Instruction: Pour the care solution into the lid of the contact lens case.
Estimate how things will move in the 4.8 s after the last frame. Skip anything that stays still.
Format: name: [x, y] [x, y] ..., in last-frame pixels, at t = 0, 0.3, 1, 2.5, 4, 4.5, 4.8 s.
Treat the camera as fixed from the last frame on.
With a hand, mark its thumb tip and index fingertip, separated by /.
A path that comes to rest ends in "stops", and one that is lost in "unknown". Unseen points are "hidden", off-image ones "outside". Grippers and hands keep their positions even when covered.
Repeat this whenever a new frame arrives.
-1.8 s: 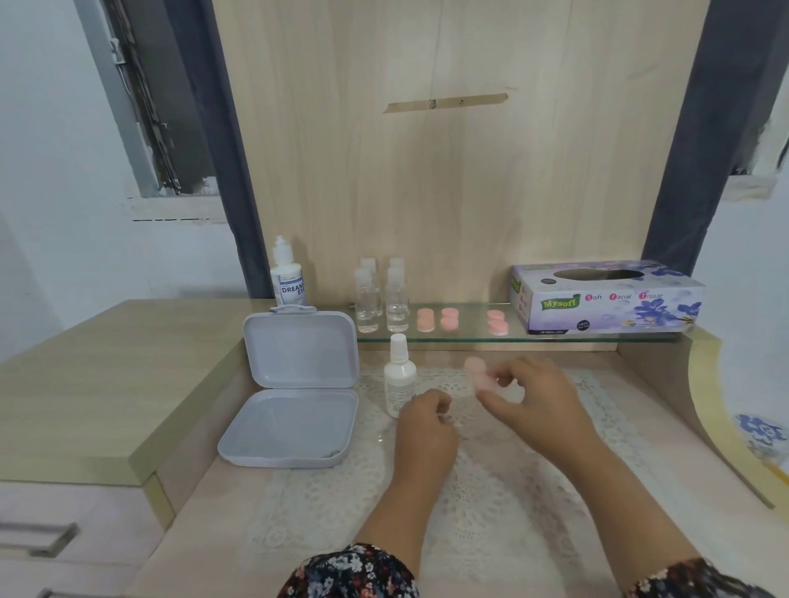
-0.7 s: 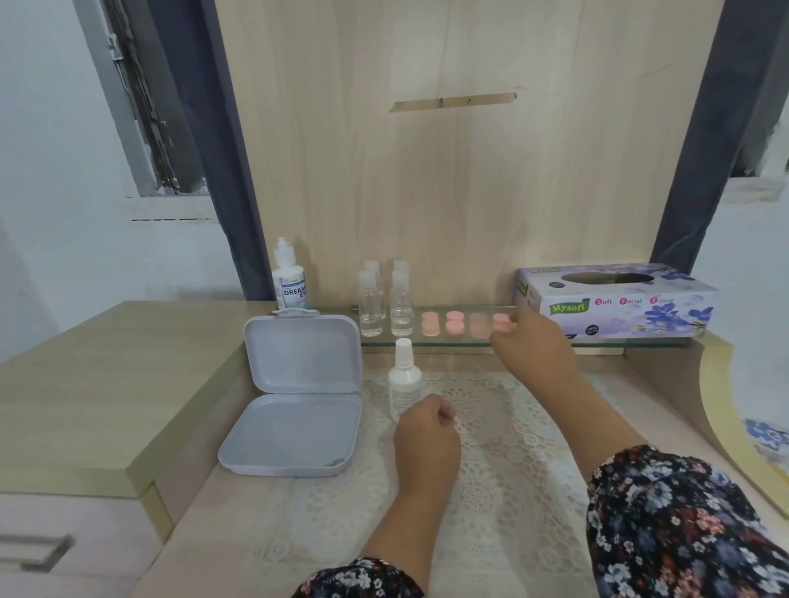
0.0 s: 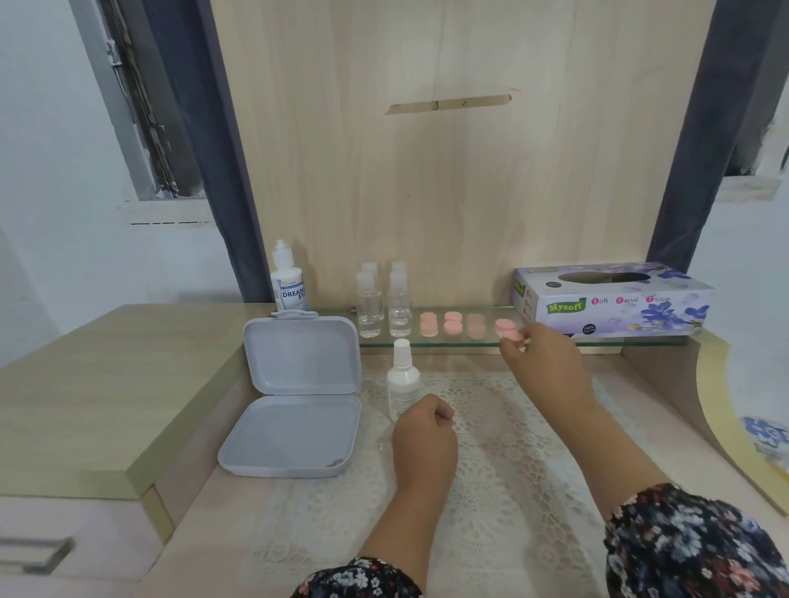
white contact lens case base: [510, 333] [516, 375] [491, 442] stops
pink lens case cap: [504, 324] [508, 365] [480, 436] [481, 435] [464, 423] [480, 415] [478, 405]
pink lens case cap: [513, 335] [524, 377] [504, 436] stops
left hand: [432, 425]/[454, 418] [433, 424]/[456, 417] [478, 432]/[485, 411] [491, 433]/[481, 402] [455, 415]/[464, 418] [449, 429]/[474, 393] [462, 432]/[475, 391]
right hand: [513, 337]/[519, 350] [520, 379]/[522, 385] [499, 438]/[490, 419] stops

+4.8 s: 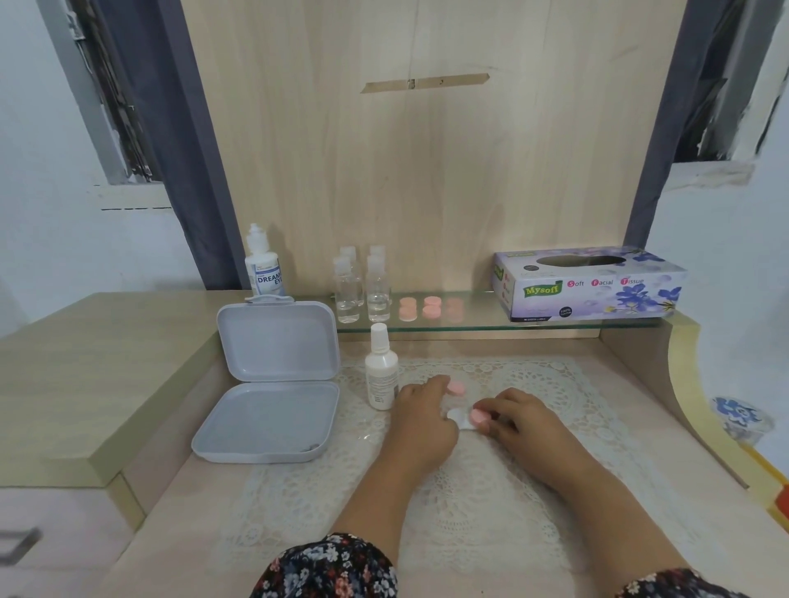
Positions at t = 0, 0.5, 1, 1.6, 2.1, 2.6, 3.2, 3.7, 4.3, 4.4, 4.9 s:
white contact lens case base: [469, 420] [469, 420] [469, 420] [468, 421] [468, 421] [468, 419] [467, 419] [467, 420] [461, 405] [459, 400] [405, 396]
pink lens case cap: [480, 417] [480, 415] [480, 415] [480, 415] [480, 415] [490, 399] [487, 391] stops
left hand: [439, 415]/[452, 374] [462, 411]/[459, 402] [460, 411]/[458, 397] [460, 411]/[456, 394] [460, 411]/[457, 397] [460, 411]/[456, 396] [457, 411]/[457, 404] [457, 414]/[451, 393] [454, 410]/[453, 407] [452, 407]/[451, 403] [398, 401]/[396, 395]
right hand: [476, 417]/[466, 406] [469, 417]/[472, 390] [470, 417]/[469, 384] [477, 419]/[465, 386] [473, 421]/[460, 378] [489, 400]/[486, 368] [494, 396]/[485, 365] [481, 400]/[454, 378] [512, 392]/[496, 378] [508, 392]/[494, 380] [436, 403]/[440, 411]

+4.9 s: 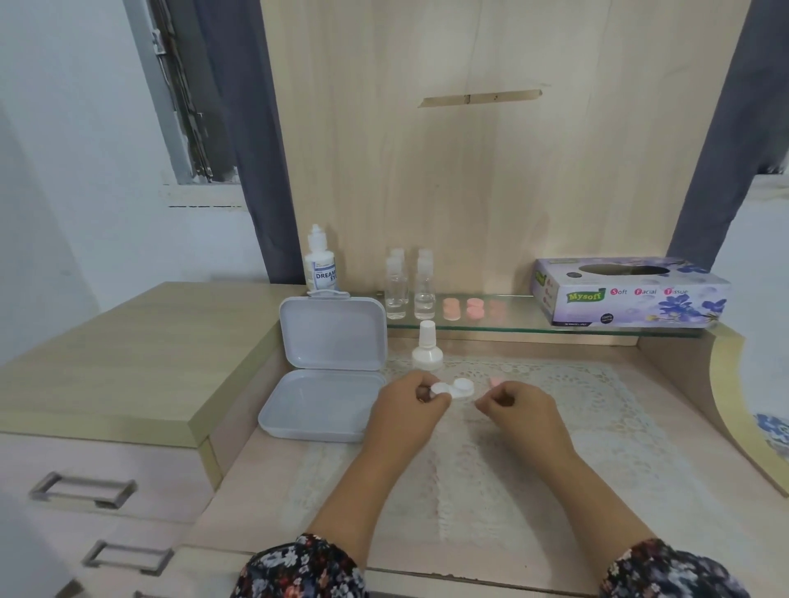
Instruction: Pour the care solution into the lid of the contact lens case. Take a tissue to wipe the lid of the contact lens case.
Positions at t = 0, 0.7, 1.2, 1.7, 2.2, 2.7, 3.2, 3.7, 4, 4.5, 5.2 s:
white contact lens case base: [452, 388] [351, 375] [393, 373] [503, 418] stops
white tissue: hidden hidden hidden hidden hidden hidden hidden hidden hidden [619, 246] [531, 386]
left hand: [445, 393]/[443, 387] [332, 390]/[349, 375] [387, 378]/[382, 373] [494, 417]/[488, 406] [494, 422]/[484, 408] [522, 328]/[531, 341] [573, 277]/[573, 290] [573, 276]/[575, 288] [574, 276]/[576, 288] [573, 279]/[579, 288] [531, 350]/[522, 360]
right hand: [478, 397]/[481, 405] [460, 400]/[464, 410] [515, 387]/[514, 407] [529, 396]/[528, 418] [533, 396]/[529, 415] [605, 299]/[596, 323] [584, 270]/[617, 282] [624, 277]/[624, 284] [614, 275]/[618, 283] [659, 236]/[645, 243] [538, 365]/[549, 341]

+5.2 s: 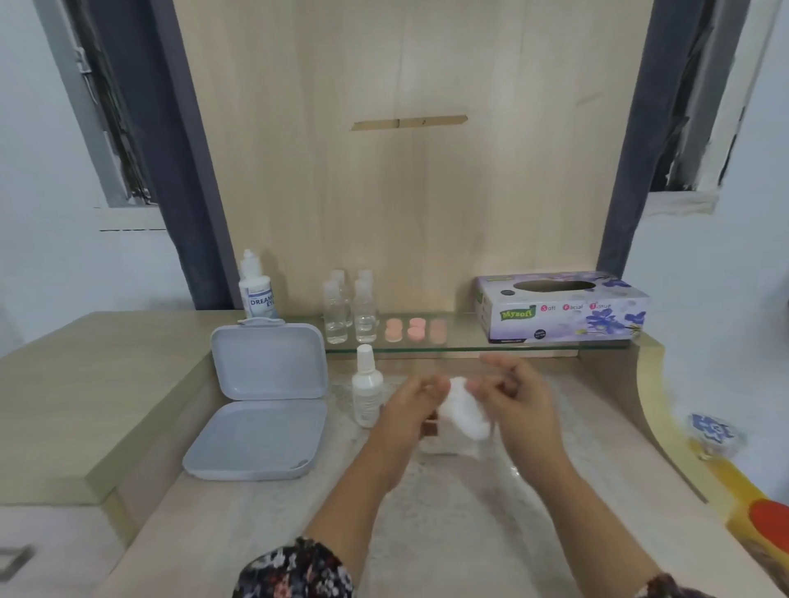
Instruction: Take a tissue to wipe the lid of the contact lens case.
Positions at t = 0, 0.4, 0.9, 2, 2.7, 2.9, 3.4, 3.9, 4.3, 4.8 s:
white contact lens case base: [428, 444] [428, 444] hidden [439, 447] [435, 447] [440, 443] [439, 444] [442, 443] [440, 444] [451, 443]
white tissue: [462, 409] [413, 404] [418, 418] [416, 422] [420, 412] [427, 426] [431, 431] [424, 426] [422, 426] [431, 419]
left hand: [457, 374]/[455, 382] [401, 416]/[411, 412] [434, 470]/[440, 448] [430, 458]/[439, 455] [416, 415]/[423, 392] [432, 429]/[431, 415] [427, 423]/[426, 425] [434, 464]/[441, 454] [410, 418]/[420, 416] [441, 444]/[451, 438]
right hand: [470, 387]/[478, 362] [446, 439]/[449, 415] [448, 438]/[446, 426] [448, 437]/[446, 431] [447, 435]/[447, 426] [447, 436]/[448, 430] [443, 438]/[447, 426] [457, 436]/[447, 438] [449, 442]/[442, 430] [446, 447]/[443, 431]

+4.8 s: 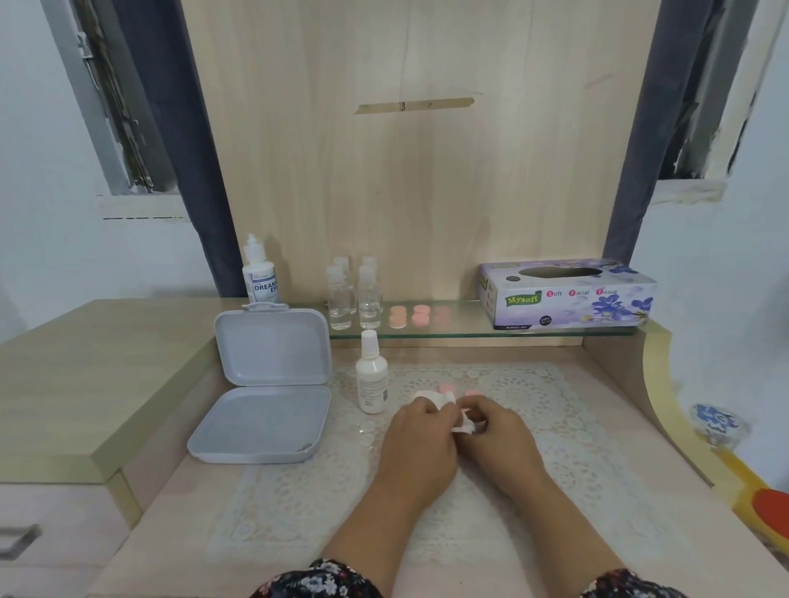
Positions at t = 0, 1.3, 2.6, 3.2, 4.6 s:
white contact lens case base: [460, 423] [452, 420] [450, 410] [455, 406] [445, 393]
white tissue: [438, 403] [453, 414] [445, 391] [445, 406] [454, 413]
left hand: [448, 428]/[457, 423] [437, 395]/[446, 402] [427, 397]/[437, 386] [422, 399]/[434, 393] [446, 402]/[443, 382]
right hand: [453, 431]/[449, 415] [445, 434]/[464, 398] [454, 422]/[467, 388] [467, 411]/[479, 384] [470, 402]/[482, 372]

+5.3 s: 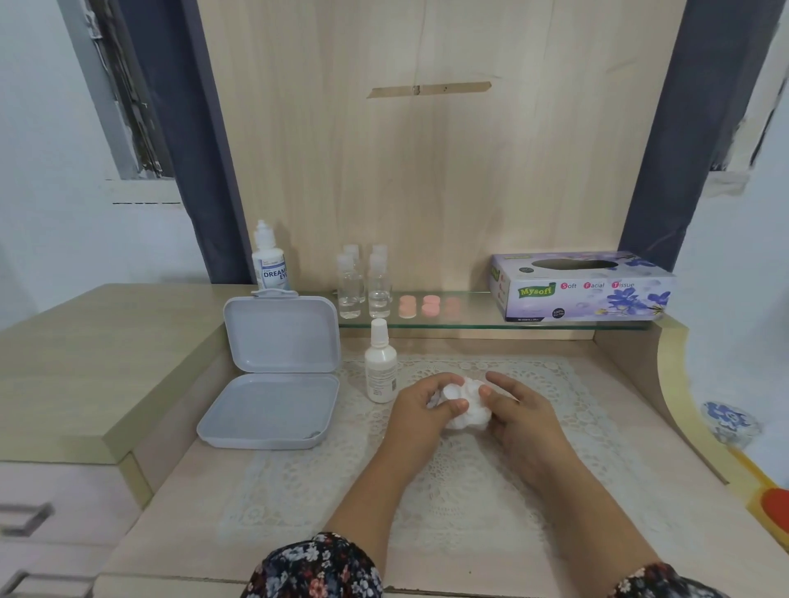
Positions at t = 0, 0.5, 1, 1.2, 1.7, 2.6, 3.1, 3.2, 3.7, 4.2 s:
white contact lens case base: [462, 391] [469, 385] [470, 387] [469, 393] [471, 386] [478, 389] [475, 386] [475, 386] [473, 384] [468, 386]
white tissue: [470, 407] [450, 403] [463, 382] [456, 393] [449, 397] [467, 390] [465, 381] [463, 382] [466, 384] [440, 378]
left hand: [465, 400]/[468, 380] [433, 378]/[441, 371] [452, 366]/[463, 364] [448, 380]/[457, 378] [444, 387]/[442, 389] [467, 388]/[456, 393] [457, 375]/[457, 388] [455, 376]/[449, 390] [461, 387]/[455, 391] [433, 369]/[436, 372]

